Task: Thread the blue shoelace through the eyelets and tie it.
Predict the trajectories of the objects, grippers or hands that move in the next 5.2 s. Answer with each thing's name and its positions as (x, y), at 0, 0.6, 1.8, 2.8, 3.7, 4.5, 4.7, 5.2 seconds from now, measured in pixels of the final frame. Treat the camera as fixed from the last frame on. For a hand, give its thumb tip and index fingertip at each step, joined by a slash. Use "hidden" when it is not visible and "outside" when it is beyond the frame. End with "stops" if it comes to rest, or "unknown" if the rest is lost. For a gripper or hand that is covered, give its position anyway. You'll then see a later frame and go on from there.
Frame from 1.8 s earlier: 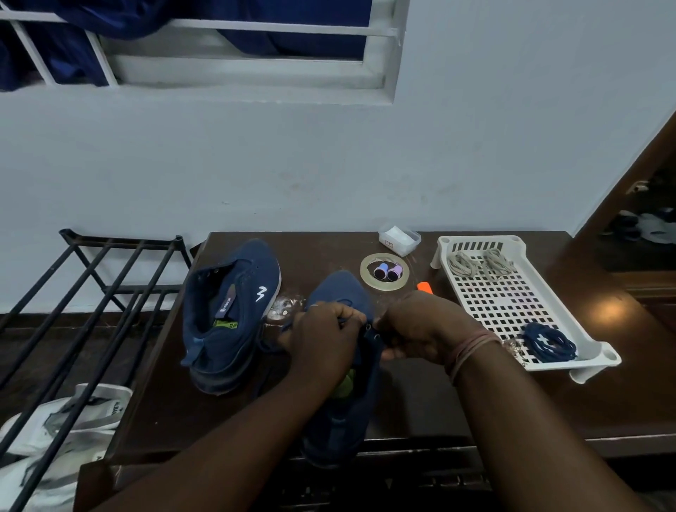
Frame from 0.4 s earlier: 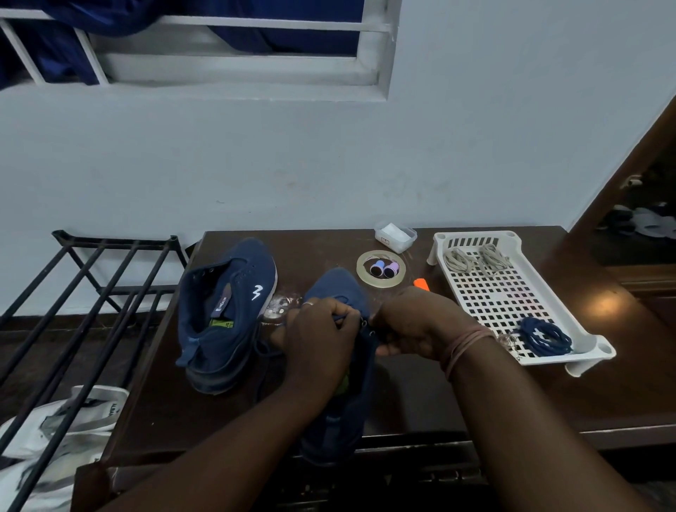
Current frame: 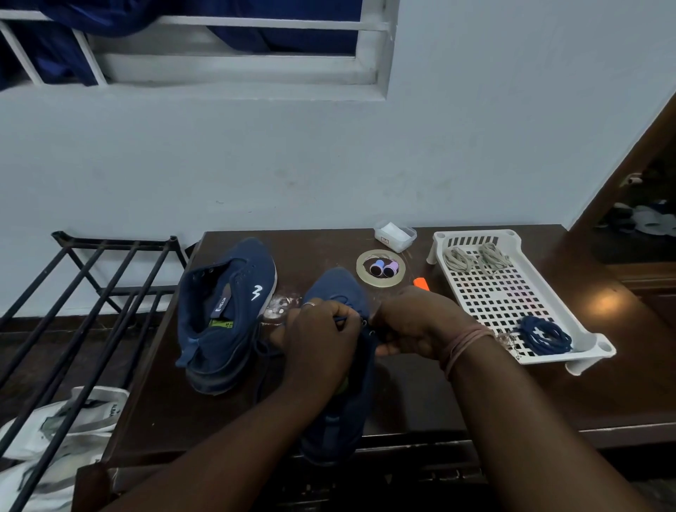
navy sneaker with laces: (343, 389) (345, 387) (347, 383) (329, 364) stops
blue shoelace: (361, 321) (362, 320) (360, 316) (360, 316) (333, 307) (346, 307) (343, 307) (334, 307)
left hand: (352, 311)/(355, 327) (352, 316)/(355, 327) (353, 315)/(355, 323) (315, 326)/(306, 323) (265, 306)/(256, 319) (335, 297)/(307, 316) (345, 316)/(312, 322) (322, 319)/(323, 319)
right hand: (375, 323)/(368, 325) (377, 322)/(370, 326) (375, 319)/(368, 329) (427, 254)/(415, 257) (404, 305)/(402, 307) (360, 300)/(350, 294) (369, 300)/(364, 307) (357, 302)/(346, 307)

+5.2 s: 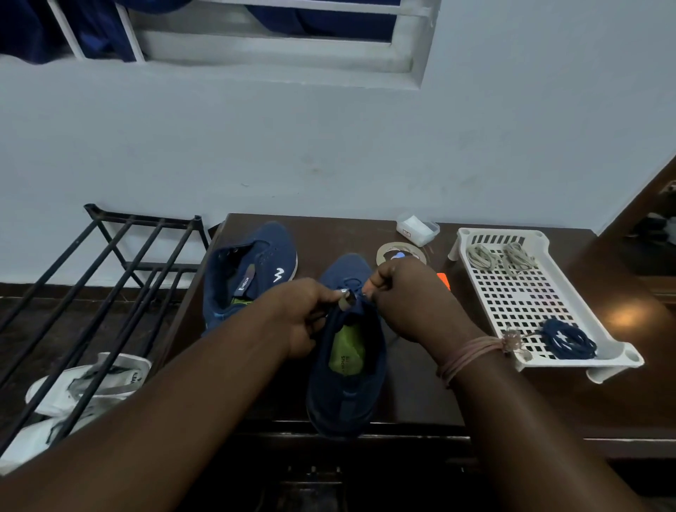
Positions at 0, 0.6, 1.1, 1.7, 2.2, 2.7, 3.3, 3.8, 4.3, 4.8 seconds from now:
blue shoelace: (357, 293) (358, 293) (339, 265) (332, 301) (326, 309) (328, 301) (337, 295) (327, 290) (348, 292) (342, 282)
left hand: (344, 305)/(346, 304) (352, 306)/(352, 304) (329, 245)/(331, 258) (319, 313)/(322, 312) (317, 316)/(321, 313) (314, 302)/(326, 307) (327, 314)/(310, 331) (283, 220)/(285, 242) (333, 289)/(324, 309) (331, 245)/(335, 277)
right hand: (380, 291)/(368, 295) (374, 294)/(368, 287) (350, 265)/(346, 264) (351, 295)/(359, 309) (335, 311)/(340, 323) (341, 301)/(350, 316) (360, 320)/(372, 319) (372, 317)/(376, 328) (369, 312)/(373, 320) (353, 273)/(366, 292)

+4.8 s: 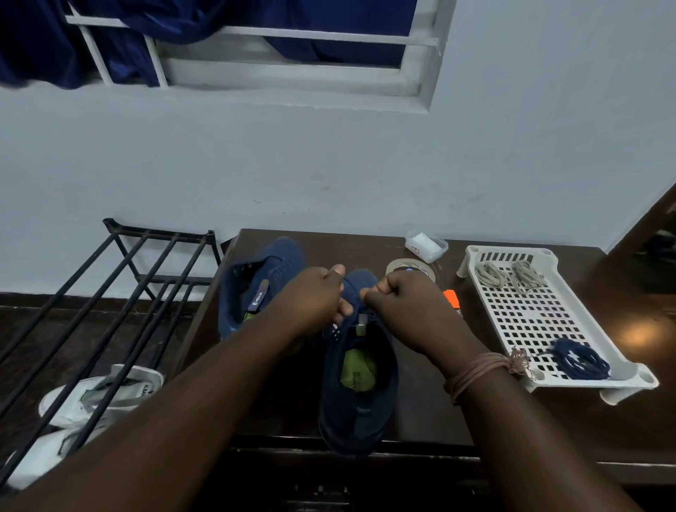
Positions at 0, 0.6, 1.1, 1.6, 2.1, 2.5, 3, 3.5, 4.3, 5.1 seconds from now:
blue shoelace: (355, 299) (364, 307) (360, 306) (340, 274) (357, 299) (358, 307) (366, 311) (371, 313) (389, 311) (365, 285)
left hand: (344, 263)/(347, 294) (368, 320)/(356, 321) (356, 352)/(343, 327) (332, 252)/(326, 256) (358, 278)/(341, 238) (336, 296)/(339, 308) (351, 323)/(354, 325) (369, 326)/(358, 303) (352, 344)/(338, 297) (323, 247)/(336, 256)
right hand: (365, 290)/(378, 309) (380, 303)/(367, 301) (372, 286)/(378, 305) (359, 279)/(354, 305) (377, 298)/(369, 295) (356, 317)/(375, 335) (378, 312)/(387, 324) (375, 317)/(380, 337) (452, 293)/(469, 304) (399, 247)/(390, 251)

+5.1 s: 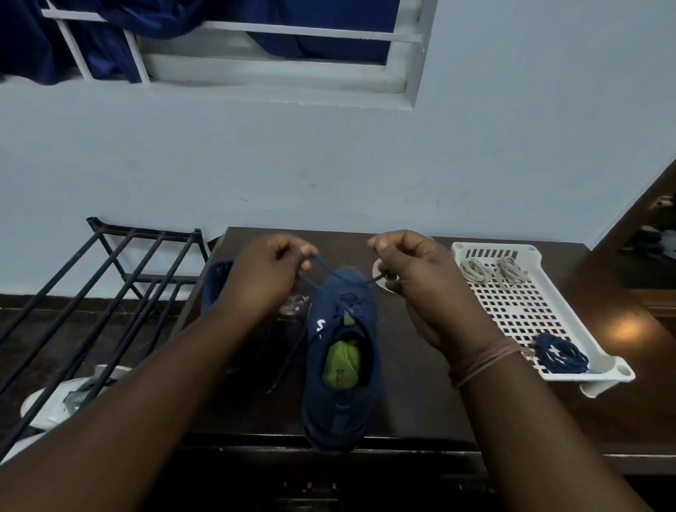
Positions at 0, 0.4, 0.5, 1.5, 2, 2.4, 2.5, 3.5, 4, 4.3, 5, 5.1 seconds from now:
navy sneaker with laces: (341, 360) (341, 360) (341, 360) (346, 374) (338, 361) stops
blue shoelace: (345, 282) (347, 294) (347, 299) (376, 323) (383, 312) (354, 305) (361, 306) (347, 305) (335, 296) (366, 231) (391, 170) (394, 172)
left hand: (304, 244)/(317, 253) (354, 285)/(367, 268) (347, 287)/(356, 282) (366, 326)/(364, 333) (327, 283)/(338, 283) (322, 326)/(319, 335) (315, 315)/(318, 325) (298, 308)/(285, 325) (293, 200)/(319, 201) (312, 162)/(371, 151) (405, 11)/(403, 42) outside/(411, 45)
right hand: (379, 244)/(370, 248) (362, 283)/(354, 281) (363, 296)/(365, 303) (383, 325)/(380, 337) (452, 235)/(450, 235) unknown

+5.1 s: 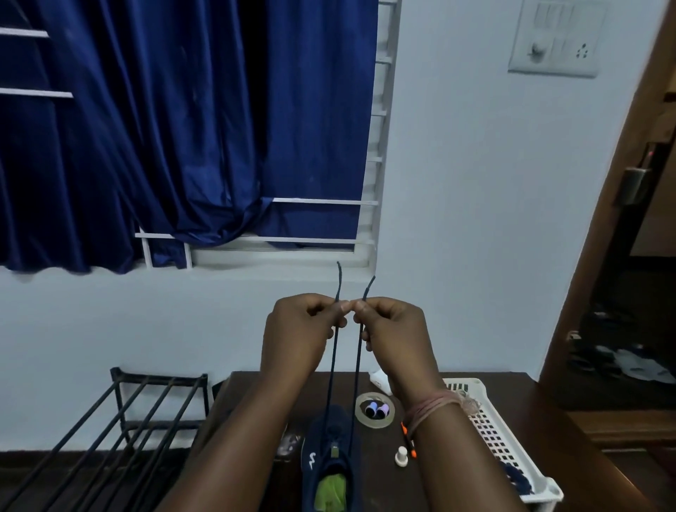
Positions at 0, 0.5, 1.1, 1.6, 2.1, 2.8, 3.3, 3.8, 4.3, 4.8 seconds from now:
blue shoelace: (346, 364) (341, 375) (326, 437) (313, 435) (306, 435) (306, 439) (319, 427) (331, 441) stops
left hand: (348, 298)/(349, 312) (320, 367)/(333, 349) (320, 431)/(320, 439) (309, 423)/(316, 435) (305, 422)/(306, 442) (309, 426)/(309, 446) (247, 388)/(242, 390) (320, 457)/(297, 467) (319, 452)/(323, 436) (308, 453)/(300, 459)
right hand: (358, 302)/(349, 308) (346, 365)/(349, 366) (330, 424)/(331, 426) (307, 446)/(314, 454) (320, 427)/(314, 401) (309, 429)/(308, 428) (342, 385)/(349, 402) (384, 419)/(404, 429) (341, 461)/(351, 454) (347, 452)/(355, 452)

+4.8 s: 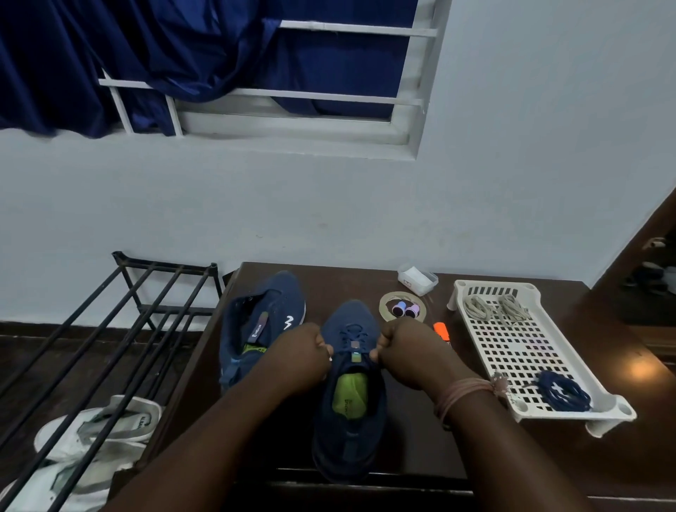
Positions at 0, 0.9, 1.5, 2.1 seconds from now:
blue shoelace: (354, 343) (349, 332) (358, 321) (347, 330)
left hand: (329, 351)/(318, 357) (327, 292)/(337, 300) (348, 316)/(359, 314) (342, 325)/(346, 329)
right hand: (375, 353)/(384, 353) (368, 287)/(359, 301) (371, 327)/(354, 317) (350, 326)/(348, 324)

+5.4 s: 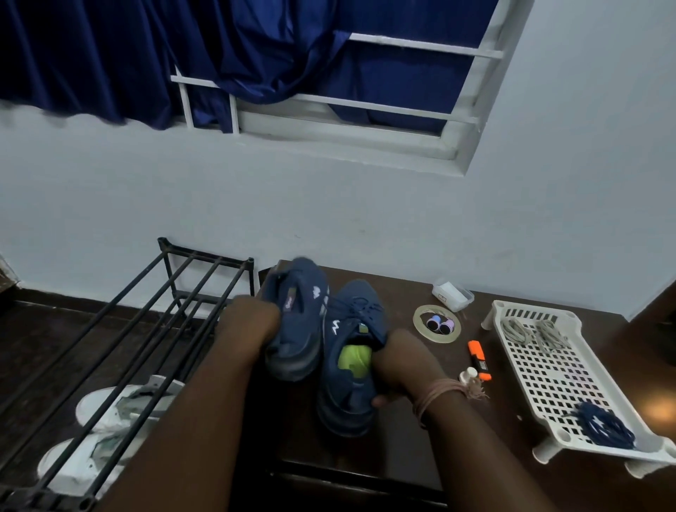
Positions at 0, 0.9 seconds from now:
navy sneaker with laces: (352, 357) (293, 314)
navy sneaker without laces: (295, 317) (393, 323)
left hand: (264, 315)/(259, 320) (364, 306)/(364, 328)
right hand: (378, 363)/(376, 369) (414, 331)/(408, 316)

